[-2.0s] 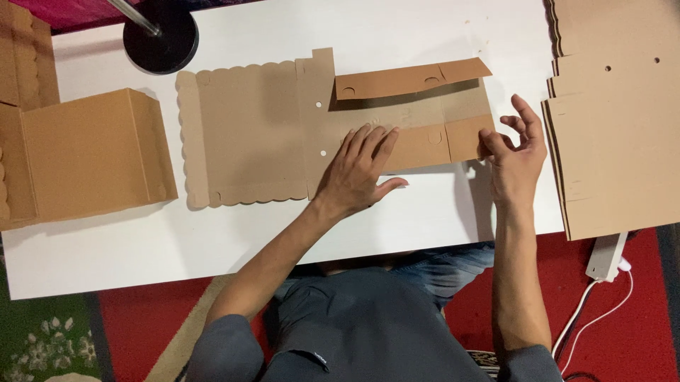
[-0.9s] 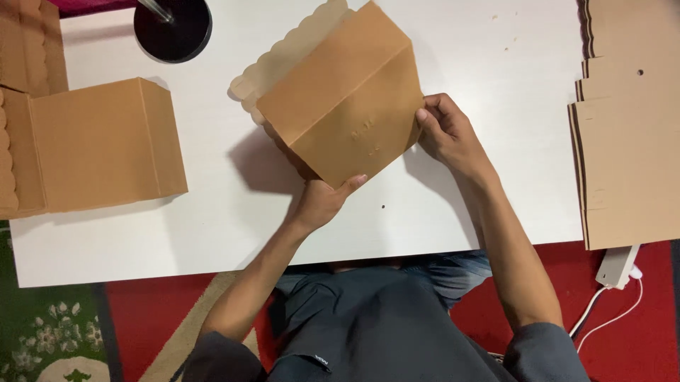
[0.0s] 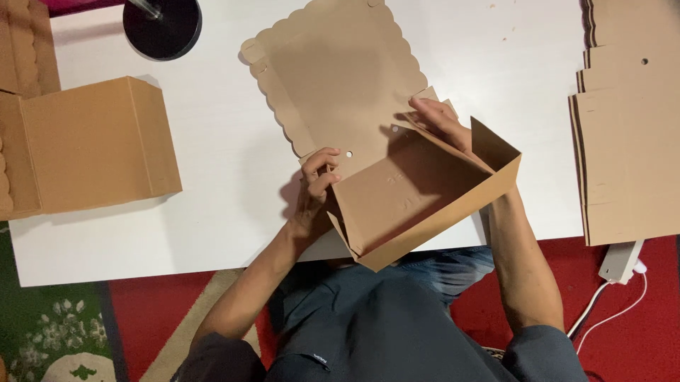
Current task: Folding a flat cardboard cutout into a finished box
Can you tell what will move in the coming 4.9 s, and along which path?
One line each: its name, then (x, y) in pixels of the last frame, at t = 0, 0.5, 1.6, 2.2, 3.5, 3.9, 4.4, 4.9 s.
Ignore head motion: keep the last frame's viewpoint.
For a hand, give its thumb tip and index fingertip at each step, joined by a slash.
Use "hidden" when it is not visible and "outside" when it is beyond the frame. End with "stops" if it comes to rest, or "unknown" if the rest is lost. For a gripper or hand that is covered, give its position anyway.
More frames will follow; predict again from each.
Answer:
scalloped brown cardboard box cutout: (377, 149) (377, 145) (335, 82) (342, 83) (365, 140) (358, 136) (338, 118) (348, 117)
left hand: (338, 176)/(337, 177) (309, 178)/(315, 180) (321, 152)/(254, 117) (285, 63)/(261, 30) (302, 170)/(292, 176) (359, 180)/(354, 147) (399, 80)/(392, 56) (395, 69)/(400, 34)
right hand: (455, 165)/(416, 102) (428, 148)/(406, 133) (402, 116)/(447, 58) (432, 93)/(446, 73) (431, 63)/(434, 53) (419, 60)/(428, 54) (393, 141)/(406, 109) (405, 50)/(406, 20)

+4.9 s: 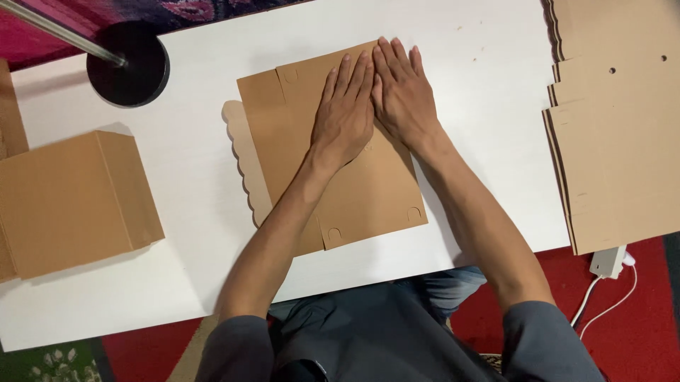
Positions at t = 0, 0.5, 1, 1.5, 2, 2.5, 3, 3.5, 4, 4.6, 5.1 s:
right hand: (377, 77)/(375, 48) (402, 208)/(400, 180) (403, 170)/(400, 144) (378, 75)/(379, 40) (412, 221)/(416, 190) (409, 183)/(409, 155) (392, 89)/(388, 57) (393, 166)/(391, 133) (393, 155)/(392, 122) (377, 88)/(375, 57) (403, 205)/(402, 171)

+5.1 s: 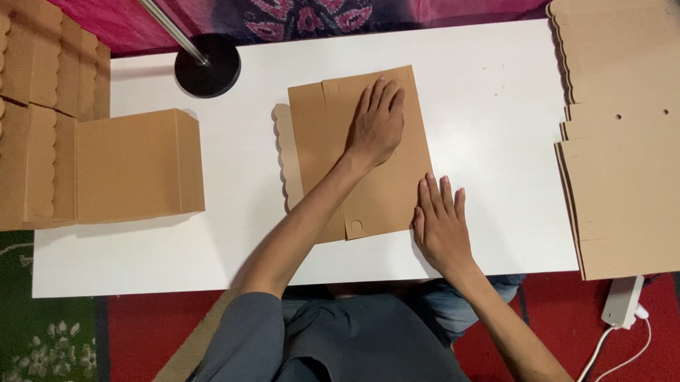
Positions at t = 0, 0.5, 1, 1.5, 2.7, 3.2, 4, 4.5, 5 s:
scalloped brown cardboard box cutout: (356, 155) (357, 158) (350, 146) (417, 122) (418, 122) (416, 138) stops
left hand: (401, 110)/(401, 90) (397, 121)/(396, 97) (412, 172)/(421, 137) (400, 173)/(392, 147) (366, 149)/(359, 121) (361, 101)/(349, 77) (367, 162)/(359, 136) (356, 111)/(349, 87) (365, 233)/(359, 206)
right hand: (418, 212)/(421, 182) (403, 118)/(403, 94) (439, 156)/(435, 133) (403, 192)/(397, 182) (373, 113)/(371, 84) (376, 116)/(383, 88) stops

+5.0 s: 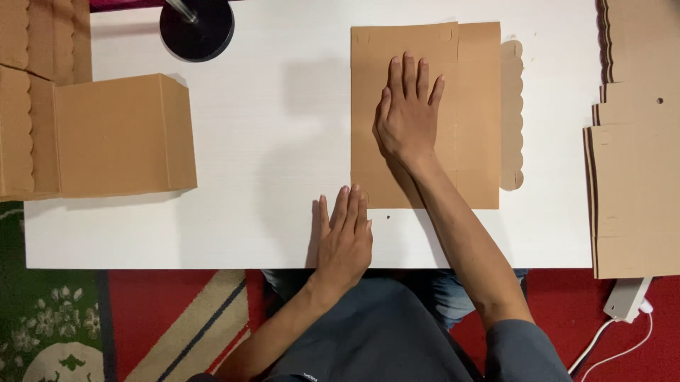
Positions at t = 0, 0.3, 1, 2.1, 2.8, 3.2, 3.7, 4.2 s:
left hand: (369, 221)/(364, 193) (367, 186)/(361, 157) (367, 92)/(361, 66) (365, 100)/(357, 76) (368, 162)/(364, 137) (368, 237)/(364, 208) (364, 116)/(360, 89) (370, 112)/(364, 91)

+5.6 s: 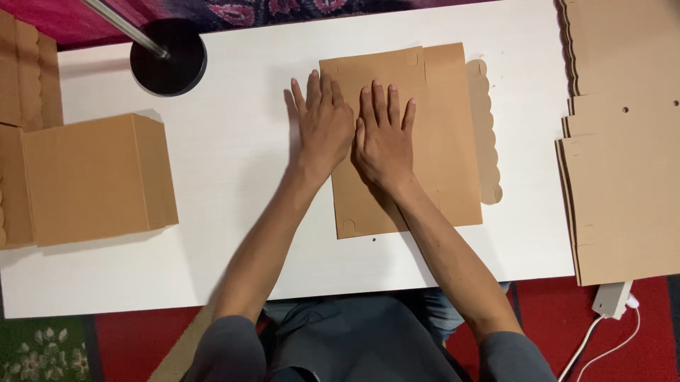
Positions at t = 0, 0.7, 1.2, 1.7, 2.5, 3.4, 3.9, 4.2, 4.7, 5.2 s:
scalloped brown cardboard box cutout: (407, 140) (406, 145) (405, 150) (399, 146) (392, 143) (371, 139) (347, 140) (342, 149) (346, 156) (352, 160)
left hand: (346, 101)/(333, 82) (355, 257)/(347, 237) (353, 226)/(347, 206) (372, 243)/(363, 198) (374, 243)/(355, 190) (348, 238)/(311, 185) (340, 228)/(352, 224) (339, 234)/(347, 220) (381, 262)/(366, 197) (376, 239)/(373, 196)
right hand: (360, 121)/(365, 89) (357, 127)/(361, 96) (384, 115)/(384, 94) (470, 105)/(468, 88) (472, 85)/(468, 87) (422, 96)/(368, 126) (304, 221)/(292, 178) (347, 185)/(329, 165) (383, 239)/(376, 172) (382, 239)/(377, 192)

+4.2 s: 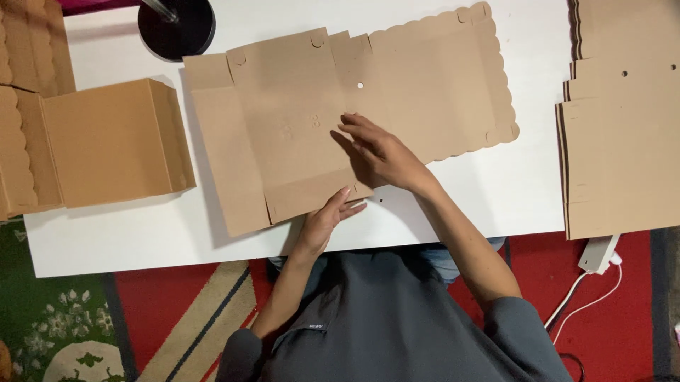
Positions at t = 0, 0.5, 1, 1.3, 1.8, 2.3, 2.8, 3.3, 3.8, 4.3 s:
scalloped brown cardboard box cutout: (348, 111) (354, 117) (359, 121) (359, 121) (362, 119) (368, 111) stops
left hand: (347, 194)/(354, 181) (386, 217)/(373, 156) (381, 197)/(380, 156) (366, 168)/(368, 148) (377, 163)/(378, 148) (373, 154)/(380, 139) (384, 156)/(386, 140) (379, 191)/(383, 156) (374, 187)/(376, 151) (380, 159)/(373, 132)
right hand: (355, 146)/(338, 126) (388, 197)/(382, 133) (388, 197)/(383, 152) (396, 166)/(390, 150) (375, 180)/(376, 158) (389, 172)/(392, 151) (387, 173)/(386, 150) (396, 171)/(389, 147) stops

